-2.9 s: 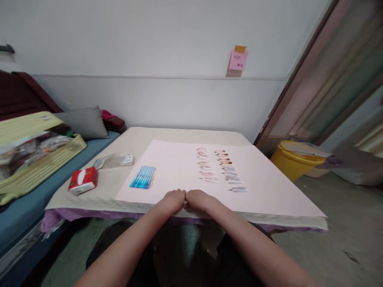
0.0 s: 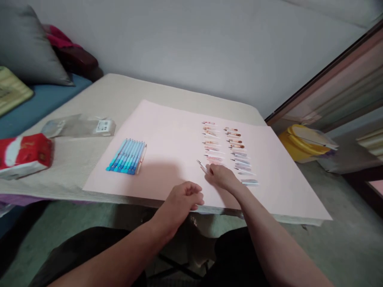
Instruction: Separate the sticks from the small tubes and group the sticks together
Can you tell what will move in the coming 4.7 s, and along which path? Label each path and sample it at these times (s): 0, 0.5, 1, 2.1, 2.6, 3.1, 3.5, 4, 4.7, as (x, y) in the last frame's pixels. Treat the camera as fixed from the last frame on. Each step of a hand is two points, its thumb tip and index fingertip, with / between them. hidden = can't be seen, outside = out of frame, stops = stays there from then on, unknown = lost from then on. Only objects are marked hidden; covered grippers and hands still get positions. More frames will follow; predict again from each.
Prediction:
thin white stick with dark tip (pen refill): (203, 168) (181, 170) (175, 166) (183, 157) (189, 158) (190, 161) (186, 161) (184, 163) (180, 163)
small translucent tube (pen barrel): hidden hidden (179, 166) (173, 159) (160, 153) (159, 152) (159, 151) (163, 153) (164, 154)
left hand: (205, 197)/(204, 192) (185, 171)/(184, 172) (175, 164)/(175, 164) (180, 162)/(177, 160) (166, 152)/(165, 153) (163, 150)/(163, 151) (165, 149)/(163, 151) (170, 152)/(168, 154) (172, 153)/(170, 156)
right hand: (209, 175)/(210, 174) (186, 174)/(186, 171) (192, 167)/(184, 166) (194, 164)/(190, 163) (204, 161)/(200, 160) (203, 162)/(199, 162) (199, 165)/(195, 164) (193, 167)/(189, 166) (190, 168)/(186, 166)

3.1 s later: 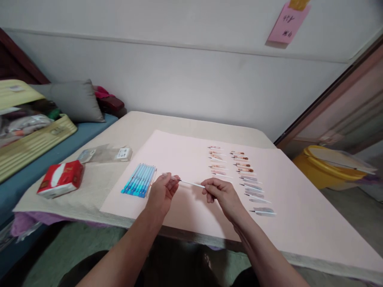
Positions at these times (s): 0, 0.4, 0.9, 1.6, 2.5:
thin white stick with dark tip (pen refill): (192, 184) (189, 185) (187, 186) (185, 186) (184, 186)
left hand: (171, 174)/(171, 175) (173, 173)/(171, 175) (177, 176)/(176, 178) stops
right hand: (206, 186)/(203, 186) (202, 189)/(199, 188) (197, 191)/(194, 189) (195, 191)/(192, 190) (193, 193)/(191, 191)

